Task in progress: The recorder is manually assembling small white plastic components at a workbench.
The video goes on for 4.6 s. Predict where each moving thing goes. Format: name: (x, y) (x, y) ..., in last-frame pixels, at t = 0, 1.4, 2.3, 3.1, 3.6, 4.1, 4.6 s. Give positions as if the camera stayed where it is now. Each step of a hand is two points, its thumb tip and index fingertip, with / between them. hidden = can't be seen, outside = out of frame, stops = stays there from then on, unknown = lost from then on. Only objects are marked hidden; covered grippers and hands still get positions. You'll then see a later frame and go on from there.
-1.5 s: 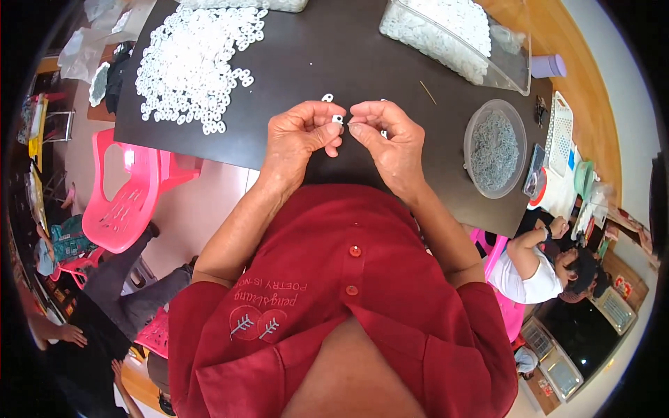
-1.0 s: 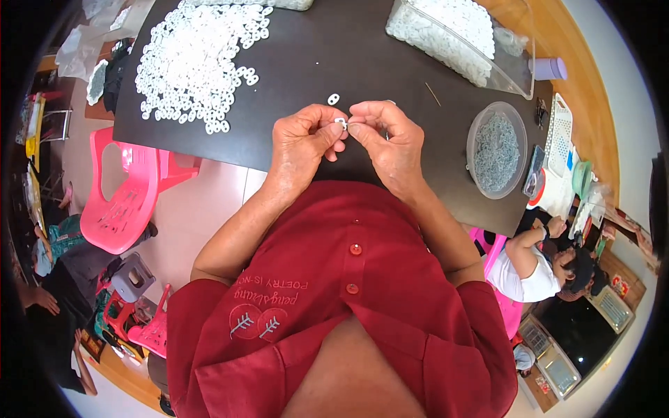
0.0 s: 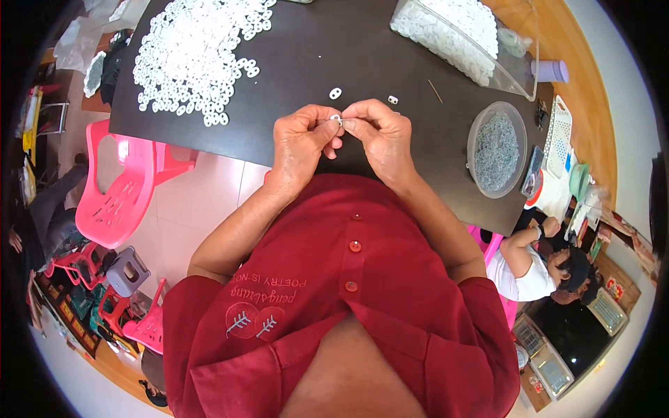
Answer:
small white plastic insert: (336, 119) (321, 104) (374, 119) (377, 130) (374, 130) (374, 133) hidden
white oval two-hole plastic shell: (336, 93) (349, 108) (394, 135) (394, 128) (387, 129) stops
small metal spring: (341, 120) (327, 103) (383, 118) (383, 130) hidden hidden hidden
left hand: (337, 121)/(341, 119) (321, 103)/(325, 103) (378, 115)/(379, 117) (380, 131)/(382, 129) (378, 134)/(381, 126) (375, 136)/(378, 117) (378, 135)/(382, 117)
right hand: (347, 121)/(344, 116) (349, 111)/(352, 105) (394, 135)/(394, 124) (399, 129)/(396, 116) (391, 132)/(388, 120) stops

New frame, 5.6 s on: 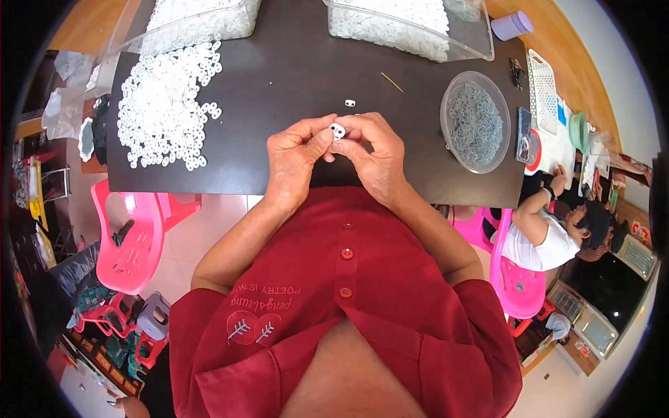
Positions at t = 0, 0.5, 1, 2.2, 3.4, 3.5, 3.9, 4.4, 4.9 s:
white oval two-hole plastic shell: (338, 131) (335, 132) (332, 123) (327, 112) (327, 105) (326, 107) (328, 104) (355, 74) hidden
left hand: (331, 133)/(334, 118) (328, 136)/(331, 120) (326, 133)/(330, 114) (320, 113)/(320, 104) (317, 105)/(321, 96) (316, 106)/(320, 96) (319, 102)/(322, 99) (306, 101)/(305, 77) (245, 120)/(246, 111)
right hand: (339, 142)/(339, 124) (338, 144)/(338, 124) (336, 138)/(335, 118) (325, 119)/(332, 103) (328, 110)/(333, 95) (325, 112)/(332, 97) (327, 107)/(333, 94) (368, 81)/(367, 72) (397, 85)/(395, 76)

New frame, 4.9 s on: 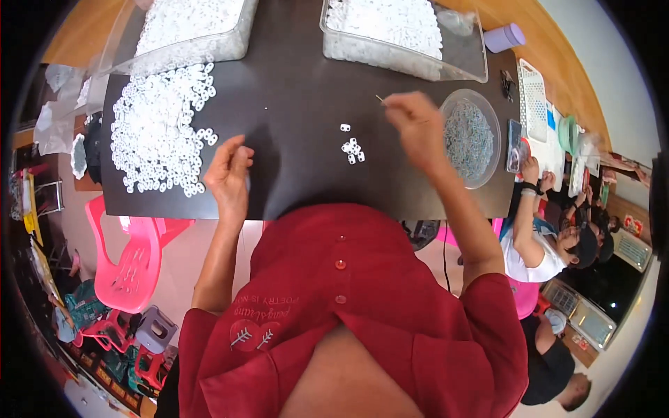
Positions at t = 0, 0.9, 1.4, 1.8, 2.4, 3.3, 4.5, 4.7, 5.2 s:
small white plastic insert: (345, 127) (345, 127) (345, 127) (345, 127) (345, 127) (345, 127) hidden hidden (327, 164)
white oval two-hole plastic shell: hidden hidden hidden hidden (306, 143) (285, 140) stops
small metal spring: hidden hidden hidden hidden hidden hidden (384, 151) (370, 148) (334, 163)
left hand: (242, 149)/(242, 139) (209, 147)/(209, 139) (231, 149)/(231, 142) (233, 145)/(240, 132) (307, 145)/(309, 138) (345, 138)/(351, 129) (334, 134)/(341, 127) (335, 143)/(331, 142) (326, 162)/(329, 163)
right hand: (391, 111)/(390, 102) (338, 140)/(335, 130) (345, 140)/(341, 134) (348, 130)/(344, 123) (448, 129)/(449, 124) (452, 138)/(452, 135) (388, 152)/(390, 145) (375, 149)/(376, 140) (341, 163)/(340, 151)

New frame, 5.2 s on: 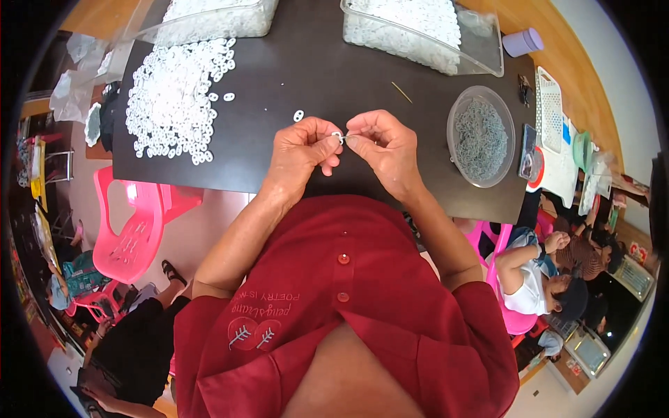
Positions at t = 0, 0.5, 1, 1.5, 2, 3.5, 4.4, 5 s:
small white plastic insert: (338, 137) (327, 139) (315, 132) (323, 122) (335, 114) hidden (339, 114) (344, 112)
small metal spring: (345, 137) (333, 138) (325, 134) hidden hidden hidden hidden hidden
left hand: (337, 135)/(339, 136) (327, 141)/(329, 145) (318, 132)/(320, 133) (325, 124)/(321, 122) (335, 118)/(330, 114) (345, 111)/(342, 109) (336, 112)/(336, 113) (349, 106)/(347, 104)
right hand: (351, 137)/(352, 125) (338, 139)/(339, 130) (332, 136)/(330, 127) (333, 135)/(333, 123) (346, 136)/(348, 119) (378, 127)/(375, 122) (360, 124)/(359, 114) (378, 115)/(381, 106)

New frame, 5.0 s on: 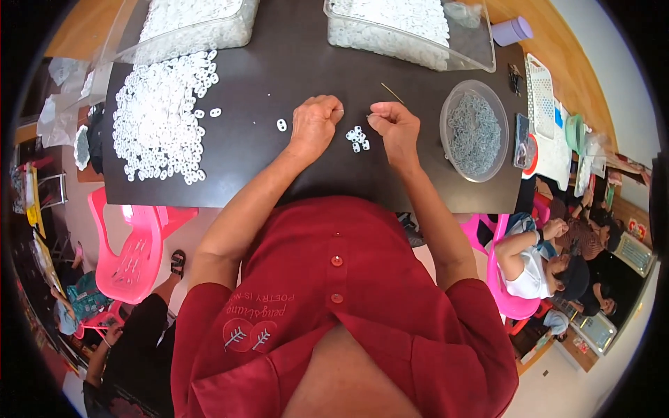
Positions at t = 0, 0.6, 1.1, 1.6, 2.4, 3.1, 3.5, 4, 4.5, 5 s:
small white plastic insert: (335, 119) (340, 117) (327, 125) (324, 128) (314, 138) (300, 145) (285, 145) (264, 145) (293, 133) (325, 135)
white oval two-hole plastic shell: (281, 124) (281, 124) (281, 124) (281, 124) (281, 124) (281, 124) (281, 124) (284, 122) (309, 139) (343, 142)
small metal spring: hidden (352, 129) (335, 125) (328, 129) (318, 138) hidden hidden hidden (297, 129) (332, 132)
left hand: (340, 111)/(338, 109) (337, 113)/(338, 115) (324, 123)/(328, 120) (321, 132)/(321, 131) (309, 137)/(311, 139) (296, 144)/(299, 148) (290, 150)/(295, 154) (259, 144)/(263, 146) (286, 127)/(291, 129) (320, 133)/(326, 134)
right hand: (371, 118)/(373, 109) (364, 126)/(366, 114) (343, 129)/(345, 110) (333, 133)/(333, 115) (324, 136)/(322, 134) (308, 141)/(306, 143) (299, 147)/(302, 150) (291, 125)/(292, 120) (314, 138)/(311, 130) (346, 141)/(343, 132)

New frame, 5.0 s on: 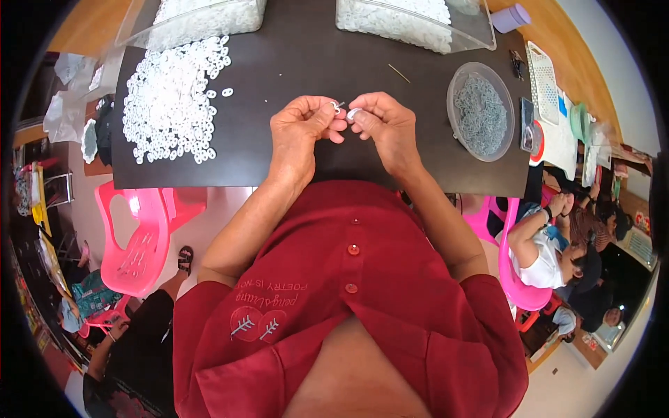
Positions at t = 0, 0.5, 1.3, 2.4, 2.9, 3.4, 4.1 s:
small white plastic insert: (336, 107) (349, 114) (357, 117) hidden hidden hidden hidden
white oval two-hole plastic shell: (353, 114) (368, 112) (367, 108) (354, 107) (362, 106) (370, 99) (383, 98)
small metal spring: (342, 103) (356, 110) (362, 115) hidden hidden hidden hidden
left hand: (331, 104)/(336, 106) (346, 112)/(348, 105) (357, 118)/(360, 113) (349, 110)/(350, 96) (355, 108)/(356, 98) (365, 105)/(366, 91) (373, 102)/(374, 89)
right hand: (356, 114)/(352, 106) (371, 111)/(365, 103) (373, 106)/(366, 99) (358, 123)/(355, 105) (365, 116)/(364, 97) (371, 112)/(370, 95) (382, 107)/(384, 93)

